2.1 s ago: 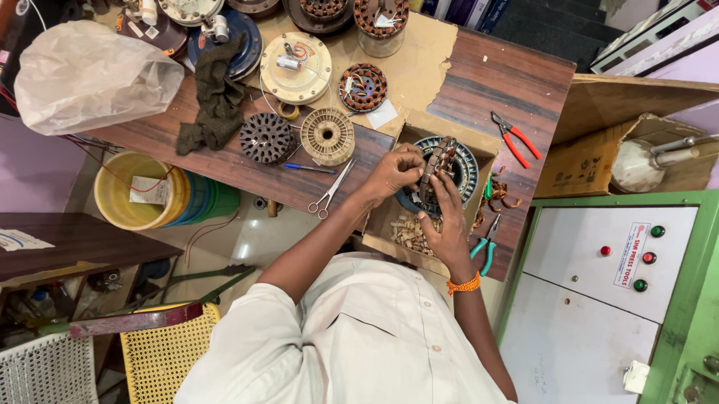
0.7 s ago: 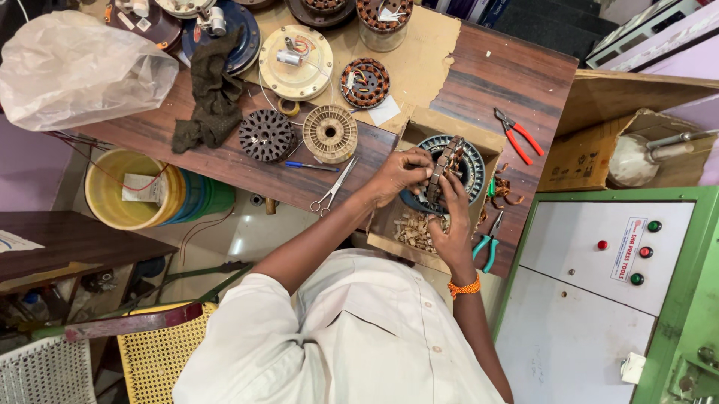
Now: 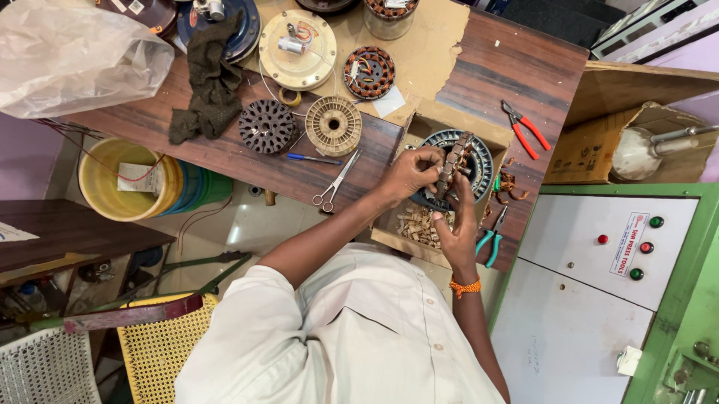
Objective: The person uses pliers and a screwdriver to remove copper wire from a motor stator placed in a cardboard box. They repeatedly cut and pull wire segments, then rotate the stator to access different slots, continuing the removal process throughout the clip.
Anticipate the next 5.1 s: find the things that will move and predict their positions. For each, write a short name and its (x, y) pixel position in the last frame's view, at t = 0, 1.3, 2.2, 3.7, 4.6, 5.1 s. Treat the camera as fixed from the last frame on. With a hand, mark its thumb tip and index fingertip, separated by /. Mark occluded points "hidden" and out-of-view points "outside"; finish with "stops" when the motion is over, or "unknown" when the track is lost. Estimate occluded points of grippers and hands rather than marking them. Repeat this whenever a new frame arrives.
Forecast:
motor stator with copper windings: (453, 164) (443, 158) (467, 177) (457, 175) stops
green-handled screwdriver: (498, 182) (498, 182) (504, 167) (507, 193) (493, 182) (505, 178)
left hand: (440, 170)/(440, 172) (399, 144)/(394, 130) (481, 175)/(487, 162) (460, 167)/(479, 159) (464, 186)/(470, 144) (462, 178)/(474, 139)
right hand: (436, 214)/(464, 174) (492, 229)/(495, 216) (499, 170)/(503, 152) (496, 198)/(498, 190) (489, 192)/(490, 183) (497, 181)/(504, 172)

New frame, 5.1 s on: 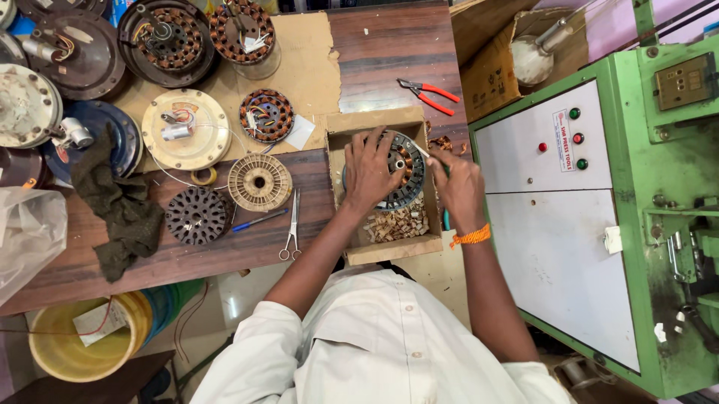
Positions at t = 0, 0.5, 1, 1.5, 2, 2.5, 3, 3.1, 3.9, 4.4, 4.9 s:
motor stator with copper windings: (394, 168) (376, 162) (358, 171) (360, 176) (356, 174) (389, 171) (389, 170) (392, 170) (397, 170) stops
green-handled screwdriver: (434, 160) (441, 164) (419, 180) (403, 186) (402, 198) (450, 182) (445, 180) (443, 174) (438, 162) (429, 158) (455, 145)
left hand: (400, 169)/(391, 131) (363, 138)/(383, 120) (322, 133)/(366, 131) (327, 137)/(368, 136) (325, 131)/(365, 134) (383, 147)/(397, 146) (411, 160)/(401, 141) (411, 156)/(398, 126) (398, 175)/(383, 145) (400, 174)/(381, 138) (401, 177)/(380, 138)
right hand: (430, 159)/(432, 147) (432, 167)/(436, 149) (407, 180)/(410, 166) (389, 189)/(393, 172) (399, 200)/(399, 185) (459, 177)/(439, 182) (443, 185)/(444, 166) (436, 182)/(439, 164) (431, 161)/(440, 154) (424, 162)/(429, 155) (467, 143)/(463, 142)

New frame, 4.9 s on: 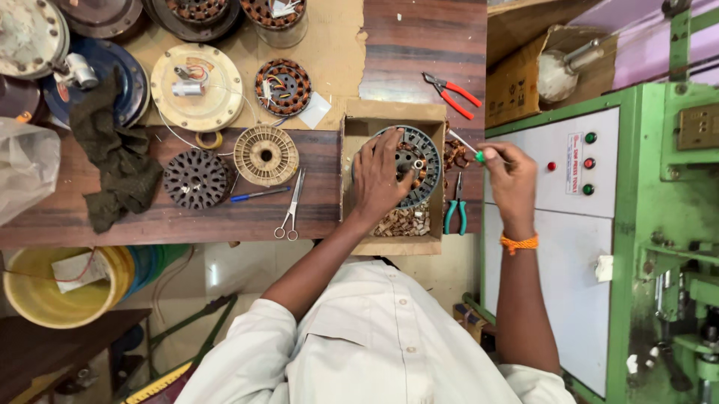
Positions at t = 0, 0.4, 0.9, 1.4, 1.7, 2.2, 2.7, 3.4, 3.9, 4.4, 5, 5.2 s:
green-handled screwdriver: (473, 150) (454, 174) (439, 173) (436, 174) (440, 174) (446, 173) (449, 184) (446, 189) (449, 182) (466, 200) (445, 183) (446, 190)
round blue slotted plastic stand: (402, 168) (402, 168) (402, 168) (402, 168) (402, 168) (402, 168) (415, 171) (415, 171) stops
left hand: (411, 173)/(397, 130) (406, 171)/(394, 129) (402, 169)/(383, 127) (403, 168)/(386, 129) (405, 169)/(389, 129) (412, 169)/(395, 126) (418, 179)/(408, 135) (410, 179)/(403, 135) (412, 157)/(398, 116) (417, 167)/(426, 125) (429, 176)/(421, 135) (433, 182)/(420, 120)
right hand: (484, 150)/(480, 148) (449, 178)/(453, 164) (440, 171)/(437, 162) (439, 179)/(434, 168) (445, 184)/(442, 181) (448, 181)/(444, 172) (455, 199)/(447, 182) (449, 196)/(442, 181) (444, 186)/(449, 172) (469, 210)/(468, 194) (448, 190)/(446, 178) (445, 192)/(443, 177)

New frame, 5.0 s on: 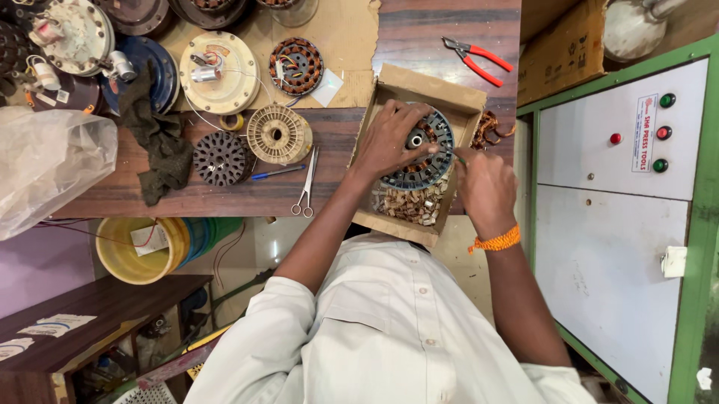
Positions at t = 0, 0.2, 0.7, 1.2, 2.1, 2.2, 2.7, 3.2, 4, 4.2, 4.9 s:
green-handled screwdriver: (457, 157) (457, 164) (457, 166) (462, 170) (463, 143) (459, 136) (457, 147) (459, 148) (464, 155) (450, 150) (452, 142)
shallow cardboard box with scraps: (417, 156) (417, 156) (417, 156) (417, 156) (415, 159) (416, 157) (415, 160) (414, 160) (402, 158) stops
left hand: (438, 150)/(430, 105) (442, 156)/(426, 88) (443, 154)/(436, 92) (443, 156)/(437, 91) (441, 153)/(442, 91) (442, 153)/(443, 93) (443, 155)/(447, 95) (443, 155)/(447, 94) (430, 129)/(427, 82) (427, 128)/(421, 95) (437, 130)/(428, 103)
right hand: (460, 165)/(458, 151) (455, 166)/(454, 150) (453, 170)/(455, 153) (455, 172)/(457, 154) (468, 145)/(468, 137) (469, 141)/(470, 138) (467, 150)/(466, 149) (462, 154)/(460, 142) (455, 155)/(455, 136) (450, 160)/(449, 144) (455, 149)/(450, 138)

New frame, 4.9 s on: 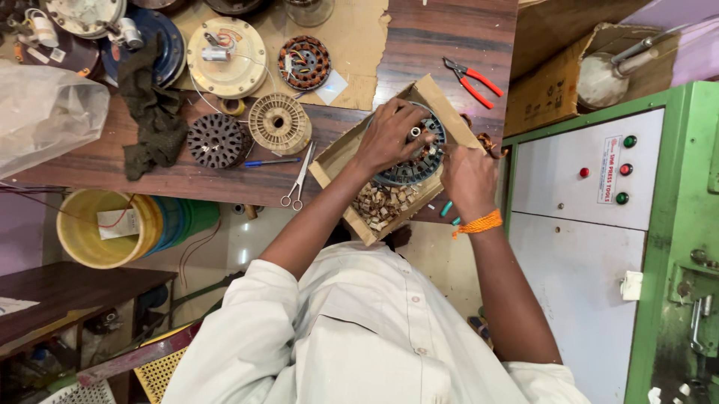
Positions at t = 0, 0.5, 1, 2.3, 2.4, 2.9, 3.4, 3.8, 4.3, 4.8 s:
green-handled screwdriver: (446, 150) (449, 155) (446, 159) (465, 160) (461, 164) (450, 159) (443, 163) (450, 167) (442, 162) (442, 161)
left hand: (435, 137)/(428, 112) (435, 135)/(430, 110) (438, 136)/(433, 108) (431, 130)/(419, 102) (422, 143)/(414, 102) (435, 135)/(431, 104) (439, 137)/(431, 90) (439, 148)/(444, 93) (434, 147)/(438, 92) (436, 148)/(443, 93)
right hand: (449, 158)/(445, 147) (448, 163)/(452, 156) (443, 170)/(447, 151) (457, 166)/(462, 151) (454, 165)/(456, 151) (454, 165)/(451, 155) (444, 174)/(447, 156) (453, 177)/(451, 163) (449, 171)/(442, 165) (450, 167)/(443, 161)

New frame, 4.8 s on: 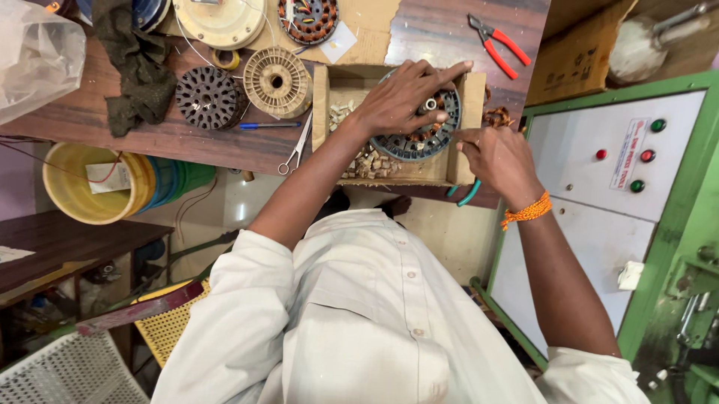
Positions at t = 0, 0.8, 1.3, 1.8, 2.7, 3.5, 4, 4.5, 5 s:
motor stator with copper windings: (424, 111) (423, 116) (422, 120) (419, 117) (418, 119) (418, 127) (408, 128) (415, 117) (412, 114)
green-handled screwdriver: (455, 136) (458, 145) (457, 147) (463, 149) (450, 131) (454, 138) (446, 140) (460, 151) (483, 222)
round blue slotted plastic stand: (417, 117) (417, 118) (416, 120) (414, 119) (412, 120) (412, 127) (403, 128) (410, 119) (410, 117)
left hand: (450, 121)/(465, 58) (453, 127)/(470, 65) (452, 128)/(468, 68) (451, 126)/(468, 66) (445, 127)/(461, 65) (441, 136)/(460, 76) (433, 140)/(450, 81) (413, 113)/(415, 52) (360, 122)/(343, 75)
right hand: (463, 143)/(456, 135) (460, 149)/(456, 140) (464, 160)/(458, 144) (466, 158)/(461, 140) (456, 138)/(456, 138) (453, 149)/(456, 136) (442, 155)/(451, 136) (456, 150)/(467, 134) (479, 223)/(480, 214)

